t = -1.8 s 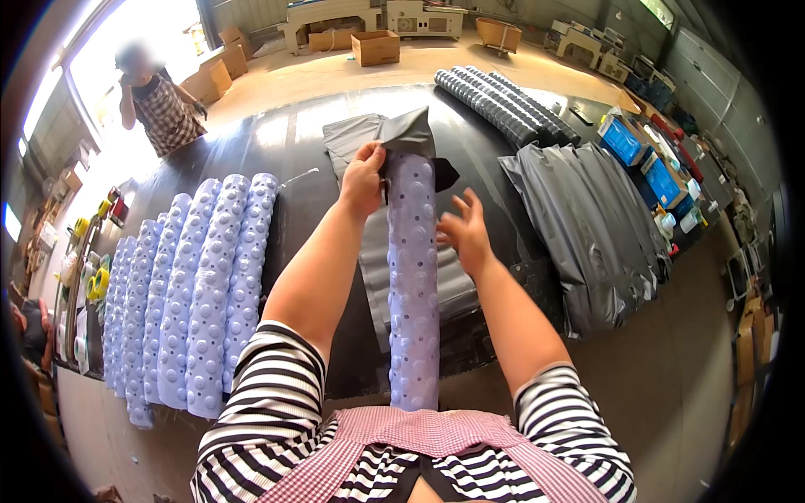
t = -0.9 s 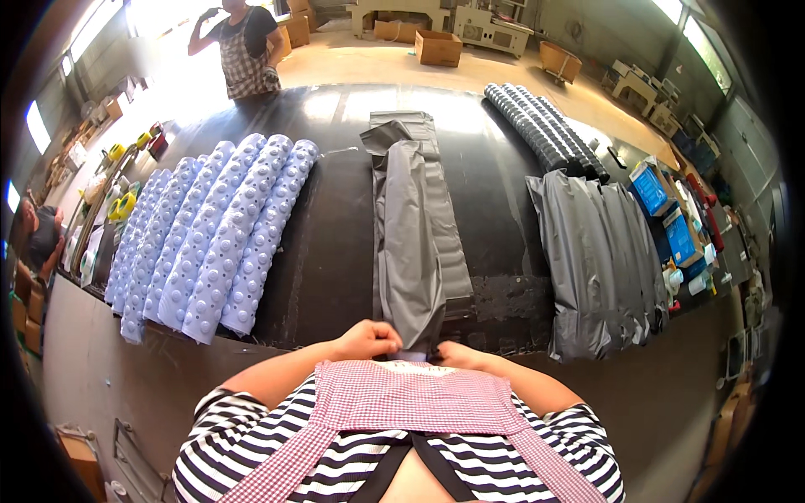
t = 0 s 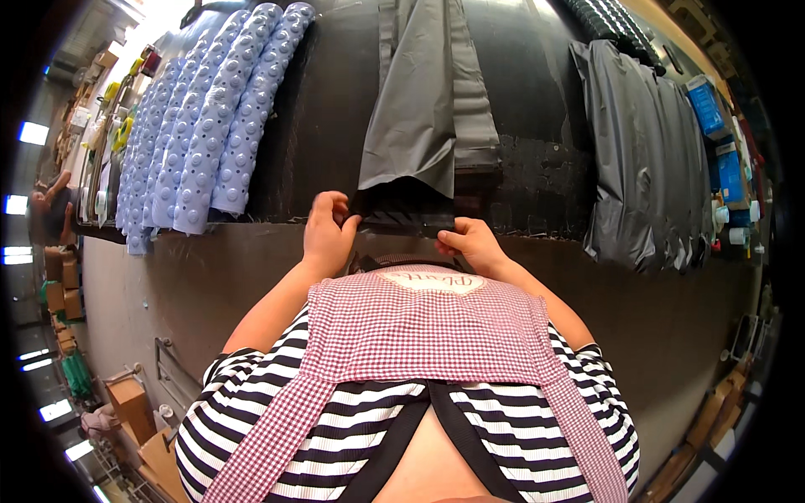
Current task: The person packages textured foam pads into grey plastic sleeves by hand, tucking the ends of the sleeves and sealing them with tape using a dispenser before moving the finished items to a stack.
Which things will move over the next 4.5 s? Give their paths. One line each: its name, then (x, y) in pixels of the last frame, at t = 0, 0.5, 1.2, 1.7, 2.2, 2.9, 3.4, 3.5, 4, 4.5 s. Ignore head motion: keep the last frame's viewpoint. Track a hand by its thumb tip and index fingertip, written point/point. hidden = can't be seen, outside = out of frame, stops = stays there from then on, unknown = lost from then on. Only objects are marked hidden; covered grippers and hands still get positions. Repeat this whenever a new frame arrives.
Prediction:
grey plastic sleeve: (413, 107) (414, 100) (419, 85) (424, 89) (422, 68) (417, 47) (498, 67) (548, 88) (590, 119) (585, 129)
rolled lavender textured pad: (215, 113) (215, 113) (215, 113) (215, 113) (215, 113) (215, 113) (215, 113) (215, 113) (221, 106) (276, 115)
left hand: (358, 213)/(351, 203) (425, 212)/(428, 209) (367, 169)/(376, 163) (386, 210)/(389, 204) (381, 129)/(376, 157) (427, 142)/(413, 107) (274, 127)/(266, 111) (220, 144)/(206, 128) (230, 166)/(195, 133) (282, 136)/(280, 124)
right hand: (440, 233)/(440, 238) (444, 229)/(441, 232) (454, 187)/(452, 175) (481, 208)/(472, 205) (478, 118)/(471, 137) (414, 109)/(455, 69) (530, 121)/(524, 112) (566, 156)/(565, 133) (594, 198)/(626, 168) (399, 157)/(408, 115)

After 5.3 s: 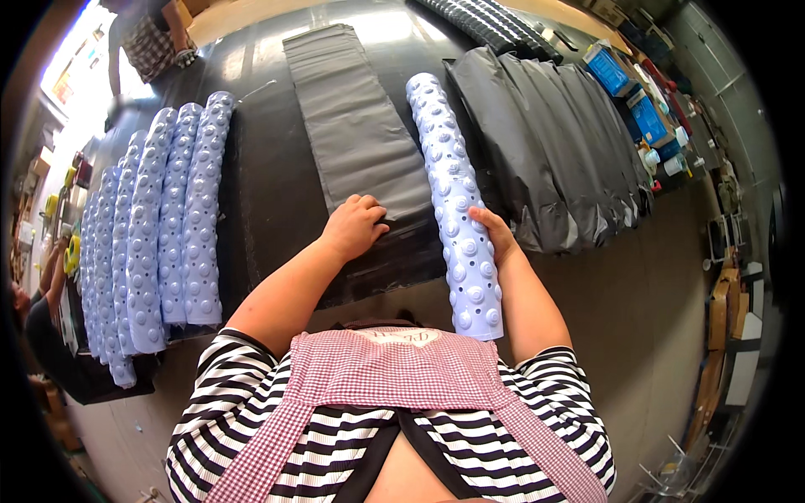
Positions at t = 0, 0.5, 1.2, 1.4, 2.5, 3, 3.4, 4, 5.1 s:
rolled lavender textured pad: (454, 201) (455, 204) (465, 213) (474, 209) (425, 251) (369, 185) (386, 200) hidden hidden
grey plastic sleeve: (352, 126) (352, 126) (367, 138) (358, 144) (347, 107) (349, 50) (355, 71) (358, 161) (373, 184)
left hand: (385, 228)/(383, 215) (380, 234)/(378, 216) (381, 219)/(380, 216) (377, 219)/(378, 217) (378, 174)/(376, 173) (324, 76)/(328, 75) (340, 110)/(344, 111) (380, 300)/(379, 301) (395, 298)/(401, 288)
right hand: (473, 212)/(453, 204) (474, 211)/(452, 212) (488, 232)/(464, 208) (511, 287)/(482, 241) (471, 362)/(473, 305) (384, 238)/(398, 182) (399, 125)/(399, 128) (435, 299)/(434, 297) (424, 287)/(421, 288)

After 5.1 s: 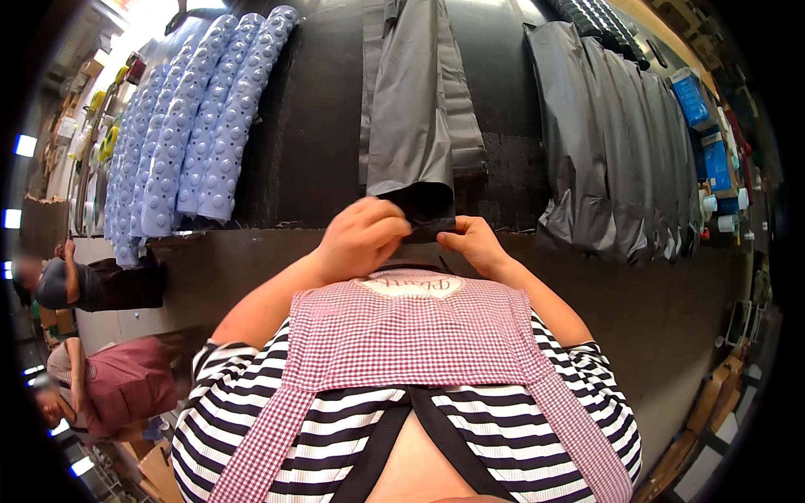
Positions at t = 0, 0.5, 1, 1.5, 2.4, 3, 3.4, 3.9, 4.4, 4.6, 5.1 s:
grey plastic sleeve: (410, 113) (412, 103) (411, 100) (407, 97) (417, 68) (419, 65) (515, 109) stops
rolled lavender textured pad: (241, 111) (241, 111) (241, 111) (241, 111) (241, 111) (241, 111) (241, 100) (267, 107) (265, 126) (281, 136) (290, 140)
left hand: (400, 233)/(407, 224) (381, 243)/(380, 247) (364, 186)/(375, 172) (364, 214)/(364, 206) (403, 116)/(378, 79) (392, 123)/(375, 95) (244, 158)/(219, 137) (273, 180)/(238, 142) (253, 175)/(298, 159) (288, 202)/(322, 200) (267, 177)/(286, 172)
right hand: (437, 236)/(435, 236) (450, 238)/(447, 244) (451, 193)/(455, 182) (457, 210)/(444, 203) (424, 153)/(429, 127) (408, 106)/(449, 76) (535, 182)/(558, 130) (532, 181)/(563, 141) (418, 156)/(422, 136) (314, 160)/(306, 166) (305, 161)/(306, 154)

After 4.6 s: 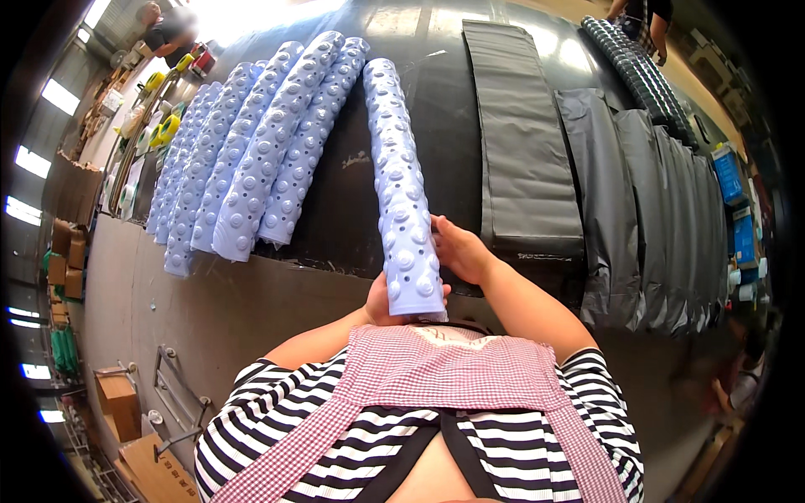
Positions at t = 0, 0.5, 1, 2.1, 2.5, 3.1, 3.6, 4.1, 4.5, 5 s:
rolled lavender textured pad: (400, 186) (408, 194) (448, 218) (413, 176) (376, 162) (427, 162) (437, 172) (444, 179) (429, 171) (429, 171)
red tape dispenser with clear tape: (731, 299) (731, 299) (731, 299) (731, 299) (731, 299) (723, 308) (745, 322) (621, 300) (517, 284) (498, 286)
left hand: (400, 257)/(437, 262) (373, 224)/(389, 221) (391, 156)/(413, 160) (417, 154)/(390, 129) (375, 174)/(351, 157) (417, 234)/(376, 201) (444, 230)/(386, 198) (458, 228)/(410, 192) (474, 220)/(488, 242) (499, 231)/(503, 239)
right hand: (441, 223)/(418, 222) (439, 224)/(425, 211) (502, 222)/(470, 230) (669, 352)/(671, 346) (718, 329)/(719, 327) (712, 281)/(715, 282) (739, 320)/(742, 313) (636, 320)/(627, 291) (531, 316)/(560, 266) (507, 327)/(515, 287)

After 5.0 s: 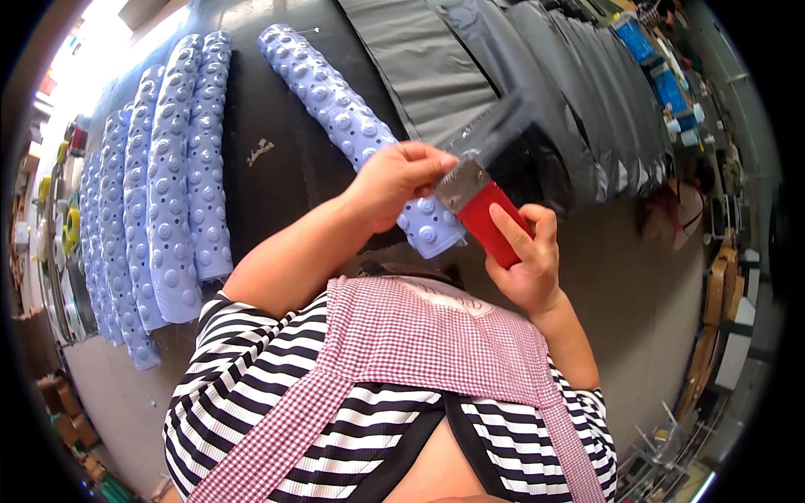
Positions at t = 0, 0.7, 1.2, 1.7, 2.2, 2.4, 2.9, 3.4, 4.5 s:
rolled lavender textured pad: (352, 128) (372, 144) (365, 138) (371, 142) (365, 139) (364, 137) (363, 127) (287, 152) (339, 142)
red tape dispenser with clear tape: (484, 214) (498, 267) (495, 271) (500, 287) (537, 291) (571, 285) (682, 216) (682, 167) hidden
left hand: (451, 158)/(456, 165) (381, 125)/(376, 121) (426, 176)/(431, 151) (423, 182)/(429, 155) (453, 236)/(454, 213) (437, 239)/(451, 215) (425, 239)/(427, 215) (303, 167)/(288, 129) (373, 148)/(305, 124)
right hand: (497, 249)/(494, 208) (502, 303)/(505, 266) (495, 310)/(497, 271) (490, 281)/(483, 266) (550, 288)/(539, 266) (592, 282)/(582, 258) (679, 228)/(676, 213) (683, 169)/(680, 168) (689, 153)/(685, 140)

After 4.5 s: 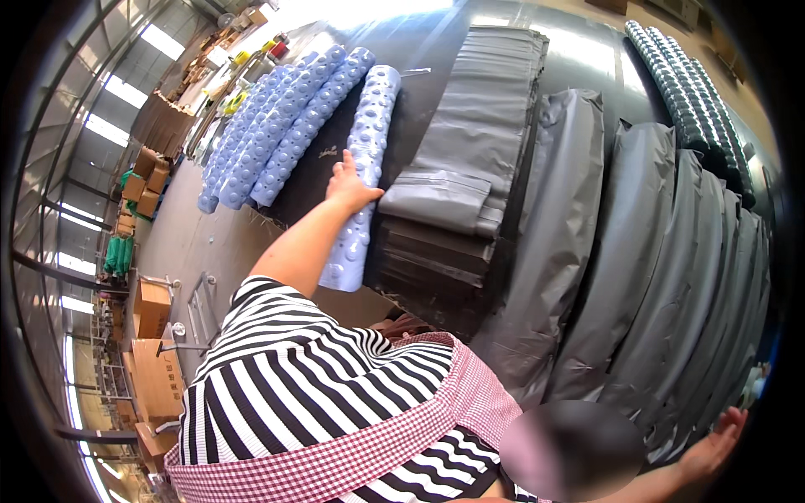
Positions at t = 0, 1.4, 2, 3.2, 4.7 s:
rolled lavender textured pad: (362, 174) (298, 225) (449, 395) (490, 380) (451, 316)
grey plastic sleeve: (472, 132) (472, 132) (492, 133) (465, 138) (468, 128)
left hand: (382, 192)/(343, 149) (290, 220)/(336, 193) (472, 185)/(470, 177) (358, 288)/(376, 286) (450, 210)/(455, 212)
right hand: (721, 435)/(733, 413) (310, 251)/(277, 180) (346, 426)/(397, 413) (390, 443)/(446, 422) (391, 397)/(448, 391)

